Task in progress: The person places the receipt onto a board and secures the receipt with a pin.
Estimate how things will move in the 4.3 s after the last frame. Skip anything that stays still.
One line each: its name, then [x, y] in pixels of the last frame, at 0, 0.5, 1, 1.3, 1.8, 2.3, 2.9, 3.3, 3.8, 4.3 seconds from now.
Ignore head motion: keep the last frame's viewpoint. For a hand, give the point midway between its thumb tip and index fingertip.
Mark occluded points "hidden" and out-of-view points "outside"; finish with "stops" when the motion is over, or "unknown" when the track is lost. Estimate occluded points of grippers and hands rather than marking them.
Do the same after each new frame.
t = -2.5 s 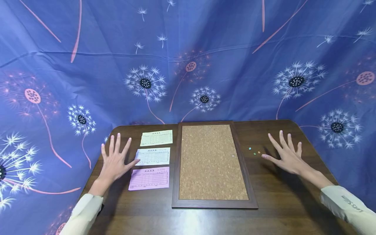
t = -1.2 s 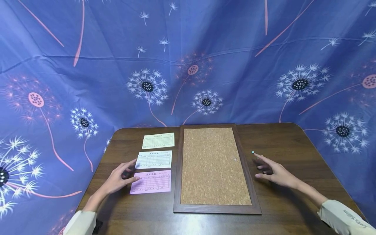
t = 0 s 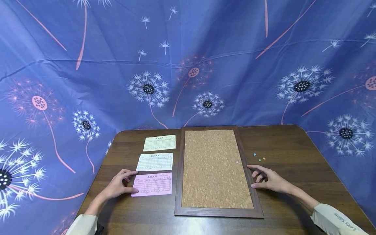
pink receipt: [152, 184] [152, 184] [152, 184] [152, 183] [152, 188] [150, 184] [147, 181] [149, 179] [153, 178] [158, 178]

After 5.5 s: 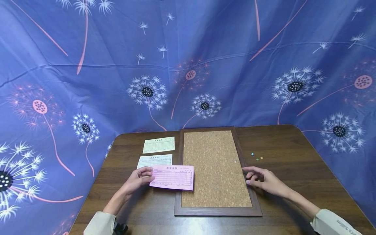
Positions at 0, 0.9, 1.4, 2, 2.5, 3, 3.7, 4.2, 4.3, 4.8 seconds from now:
pink receipt: [172, 177] [186, 179] [190, 180] [194, 179] [197, 179] [199, 178] [202, 177] [203, 174] [203, 174] [205, 169]
left hand: [157, 177] [171, 178] [175, 178] [178, 178] [181, 178] [183, 177] [186, 178] [187, 175] [188, 174] [189, 170]
right hand: [250, 177] [228, 184] [222, 183] [220, 183] [221, 180] [222, 180] [225, 178] [226, 175] [227, 175] [228, 171]

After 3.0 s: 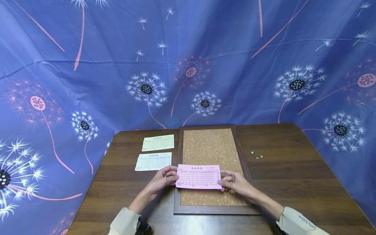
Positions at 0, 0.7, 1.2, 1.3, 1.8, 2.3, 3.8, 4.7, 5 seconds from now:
pink receipt: [199, 177] [202, 176] [203, 173] [203, 172] [205, 168] [206, 164] [208, 153] [208, 142] [208, 142]
left hand: [183, 176] [186, 177] [187, 173] [187, 173] [189, 169] [190, 164] [194, 154] [195, 143] [195, 142]
right hand: [222, 179] [225, 177] [226, 174] [227, 174] [228, 170] [229, 165] [231, 153] [230, 143] [229, 142]

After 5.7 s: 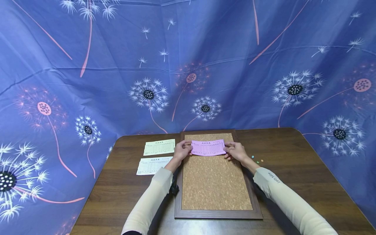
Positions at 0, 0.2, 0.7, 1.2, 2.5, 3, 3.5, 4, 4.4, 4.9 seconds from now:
green push pin: [258, 162] [258, 162] hidden hidden [258, 164] [257, 164] [252, 164] stops
right hand: [228, 147] [229, 148] [235, 148] [251, 150] [264, 165] [263, 165] [258, 166] stops

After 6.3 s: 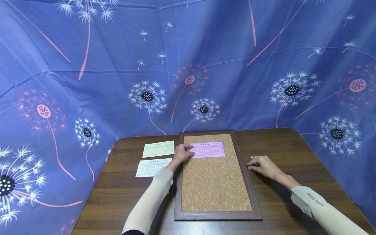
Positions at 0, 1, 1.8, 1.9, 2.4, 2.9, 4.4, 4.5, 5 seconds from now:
green push pin: [247, 166] [244, 154] [222, 142] [221, 142] [214, 140] [209, 141] stops
right hand: [253, 168] [249, 156] [228, 144] [226, 143] [218, 141] [214, 142] stops

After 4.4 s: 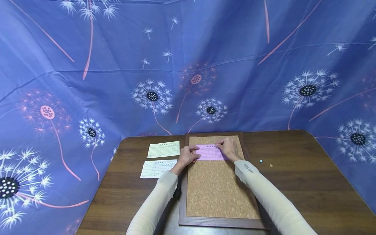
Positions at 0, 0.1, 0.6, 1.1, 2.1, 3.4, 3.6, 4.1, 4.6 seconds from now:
left hand: [203, 153] [203, 153] [203, 153] [203, 153] [203, 153] [203, 154] [203, 154] [201, 158] [174, 160]
right hand: [219, 145] [219, 145] [220, 146] [220, 145] [220, 147] [253, 173] [253, 174] [256, 176] [257, 177]

